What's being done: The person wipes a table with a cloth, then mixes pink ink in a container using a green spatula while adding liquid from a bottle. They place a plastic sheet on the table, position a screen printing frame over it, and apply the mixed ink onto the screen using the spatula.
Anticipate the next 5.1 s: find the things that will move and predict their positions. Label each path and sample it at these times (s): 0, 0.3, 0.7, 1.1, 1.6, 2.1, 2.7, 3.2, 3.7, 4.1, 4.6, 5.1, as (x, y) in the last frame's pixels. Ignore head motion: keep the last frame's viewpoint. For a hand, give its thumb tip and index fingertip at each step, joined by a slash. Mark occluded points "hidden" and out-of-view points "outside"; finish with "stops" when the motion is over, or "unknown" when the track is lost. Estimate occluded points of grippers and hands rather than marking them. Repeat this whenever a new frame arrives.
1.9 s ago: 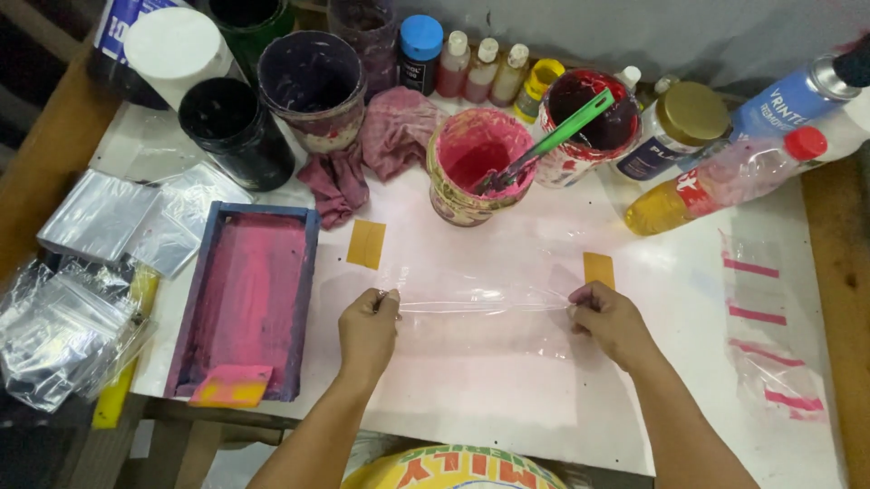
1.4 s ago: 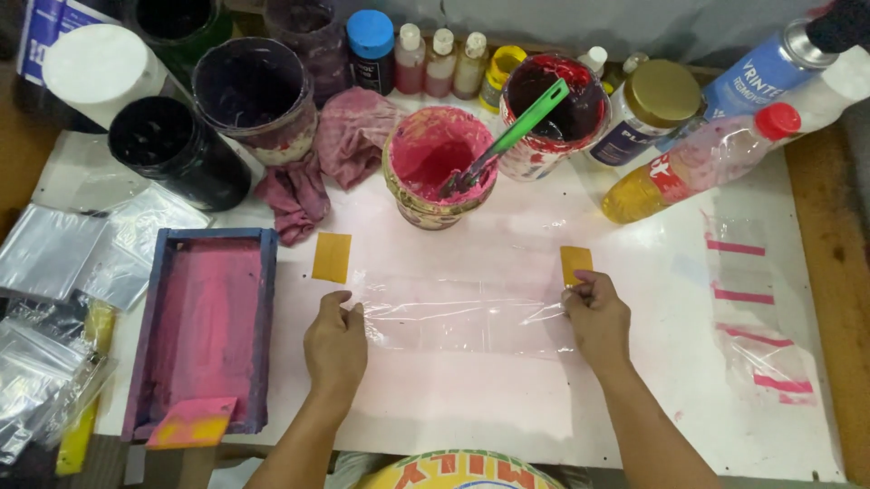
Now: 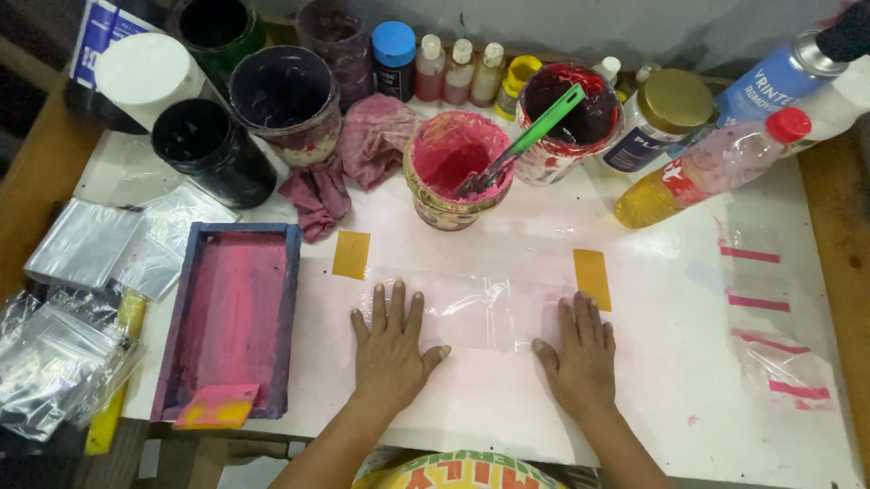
left hand: (446, 344)/(417, 294) (385, 288)/(383, 264) (376, 277)/(375, 278) (377, 270)/(374, 265) (378, 261)/(376, 260) (432, 302)/(427, 279) (440, 307)/(423, 269) (437, 310)/(410, 265) (428, 309)/(404, 263) (433, 310)/(407, 266) stops
right hand: (539, 342)/(565, 304) (568, 303)/(575, 289) (570, 298)/(573, 297) (571, 290)/(574, 290) (575, 285)/(579, 288) (529, 304)/(536, 277) (435, 316)/(460, 272) (507, 317)/(537, 275) (551, 312)/(586, 278) (461, 326)/(486, 270) (477, 291)/(509, 248) (581, 285)/(597, 257)

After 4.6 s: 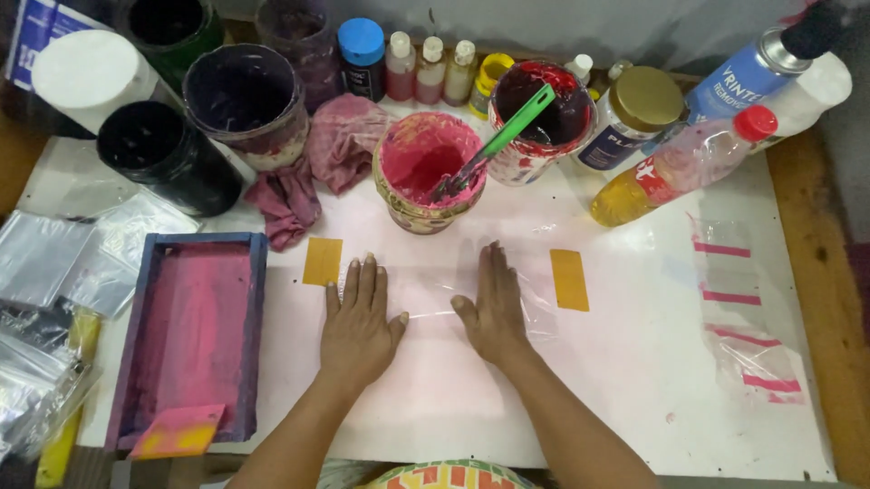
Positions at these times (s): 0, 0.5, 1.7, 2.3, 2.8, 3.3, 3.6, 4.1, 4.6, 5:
left hand: (406, 313)/(383, 272) (408, 318)/(385, 274) (429, 330)/(398, 277) (459, 356)/(448, 308) (414, 332)/(374, 282) (474, 404)/(460, 336) (475, 400)/(460, 337) (423, 312)/(402, 272) stops
right hand: (454, 297)/(486, 252) (558, 287)/(574, 258) (508, 347)/(537, 295) (465, 360)/(478, 308) (515, 377)/(553, 328) (459, 267)/(481, 227) (459, 264)/(482, 227) (446, 287)/(468, 246) (546, 296)/(570, 260) (496, 363)/(524, 308)

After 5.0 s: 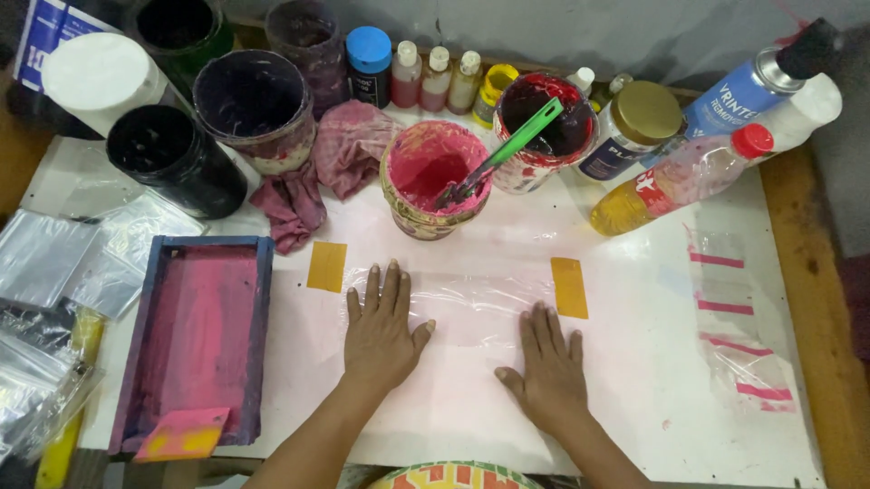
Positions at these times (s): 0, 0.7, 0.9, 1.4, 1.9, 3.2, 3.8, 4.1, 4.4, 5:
blue screen printing frame with squeegee: (196, 341) (196, 341) (196, 341) (196, 341) (208, 340) (351, 330) (525, 321) (537, 317) (573, 317) (569, 315)
left hand: (430, 320)/(403, 272) (430, 321)/(404, 274) (430, 319)/(403, 273) (414, 329)/(388, 287) (108, 360)/(106, 357) (293, 388)/(272, 388) (486, 351)/(475, 348) (500, 345)/(489, 343) (538, 356)/(543, 346) (529, 353)/(525, 326)
right hand: (499, 365)/(526, 311) (505, 327)/(537, 284) (506, 328)/(536, 283) (538, 326)/(569, 282) (402, 379)/(394, 345) (399, 383)/(405, 327) (577, 362)/(583, 326) (595, 354)/(591, 331) (625, 360)/(626, 333) (617, 356)/(619, 336)

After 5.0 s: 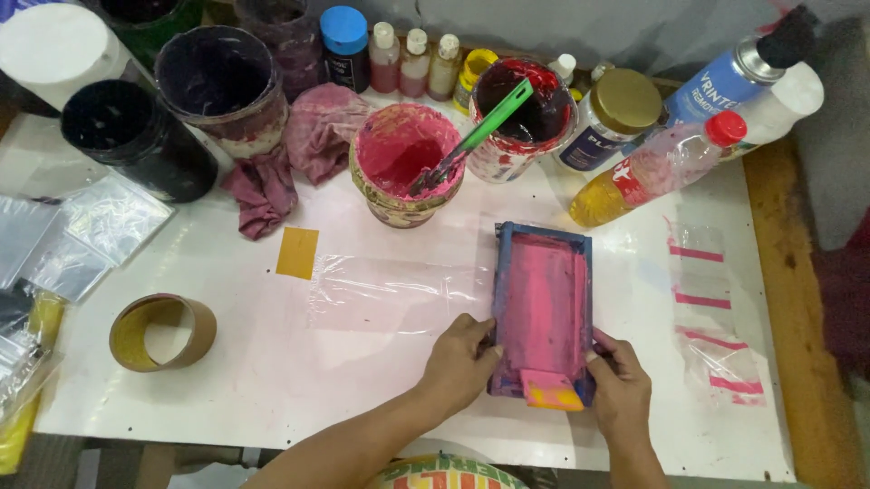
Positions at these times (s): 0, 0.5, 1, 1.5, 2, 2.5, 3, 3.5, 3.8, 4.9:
blue screen printing frame with squeegee: (542, 310) (535, 312) (529, 314) (511, 320) (520, 317) stops
left hand: (497, 347)/(496, 320) (489, 350)/(494, 325) (487, 348)/(493, 328) (467, 351)/(466, 333) (487, 350)/(486, 326) (482, 354)/(487, 326) (483, 356)/(480, 321) (481, 355)/(475, 319) (480, 354)/(478, 319) (466, 350)/(477, 329)
right hand: (587, 351)/(591, 331) (587, 347)/(583, 329) (582, 351)/(584, 327) (567, 355)/(572, 325) (574, 349)/(574, 326) stops

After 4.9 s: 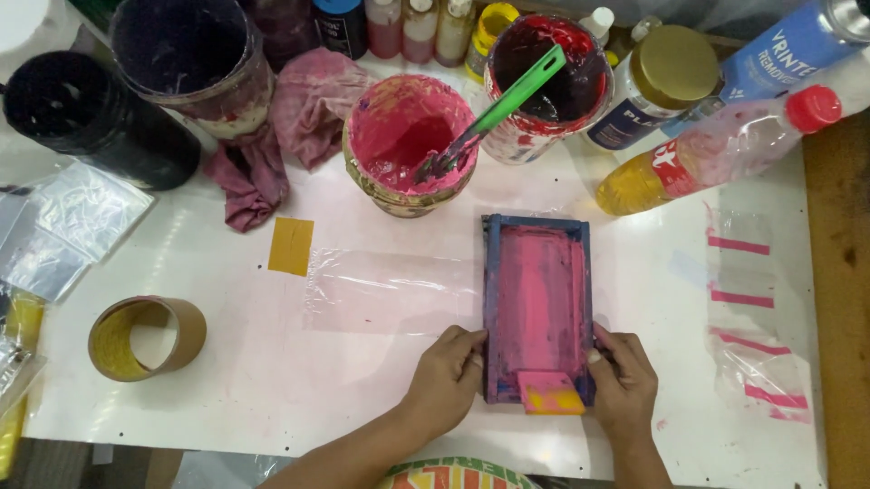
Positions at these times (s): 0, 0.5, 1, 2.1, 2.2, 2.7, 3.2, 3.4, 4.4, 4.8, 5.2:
left hand: (474, 356)/(488, 331) (473, 359)/(488, 327) (475, 359)/(486, 326) (481, 362)/(481, 324) (480, 362)/(481, 324) (483, 356)/(480, 325) (442, 327)/(450, 305) (454, 359)/(464, 339) (508, 360)/(498, 312) (494, 364)/(495, 313) (494, 362)/(496, 307)
right hand: (591, 353)/(598, 325) (594, 354)/(597, 327) (594, 356)/(596, 327) (587, 353)/(595, 323) (587, 353)/(594, 324) (586, 351)/(591, 324) (586, 350)/(590, 319) (585, 348)/(590, 320) (586, 347)/(590, 320) (582, 348)/(587, 318) (582, 341)/(581, 316)

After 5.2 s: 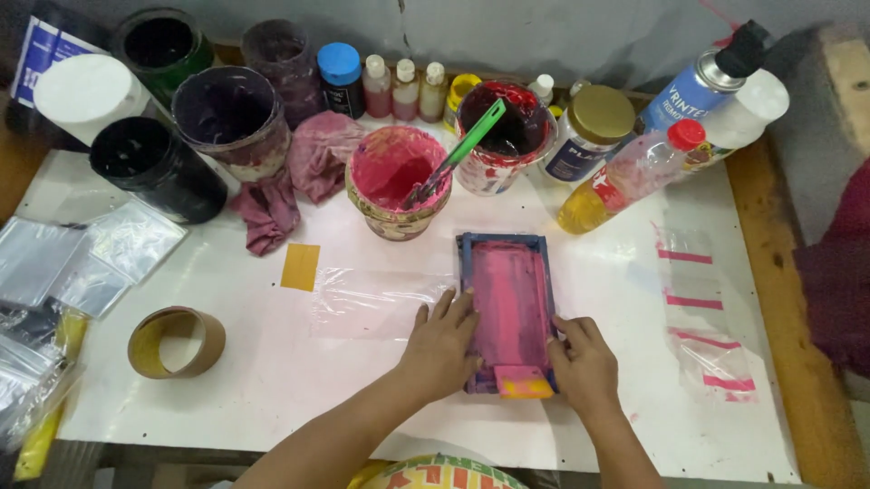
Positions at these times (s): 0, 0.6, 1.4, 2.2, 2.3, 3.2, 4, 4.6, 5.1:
green-handled spatula: (459, 151) (459, 151) (459, 151) (443, 165) (443, 163) (520, 168) (615, 294) (579, 326) (567, 327)
left hand: (477, 360)/(477, 312) (475, 354)/(474, 314) (482, 340)/(474, 304) (415, 234)/(358, 168) (414, 229)/(354, 163) (399, 273)/(342, 227) (371, 353)/(331, 311) (375, 370)/(342, 329) (373, 368)/(346, 330)
right hand: (554, 339)/(553, 320) (551, 340)/(551, 323) (551, 328)/(558, 317) (436, 156)/(442, 153) (442, 161)/(445, 158) (565, 162)/(563, 168) (656, 305)/(646, 295) (594, 336)/(591, 322) (578, 337)/(577, 323)

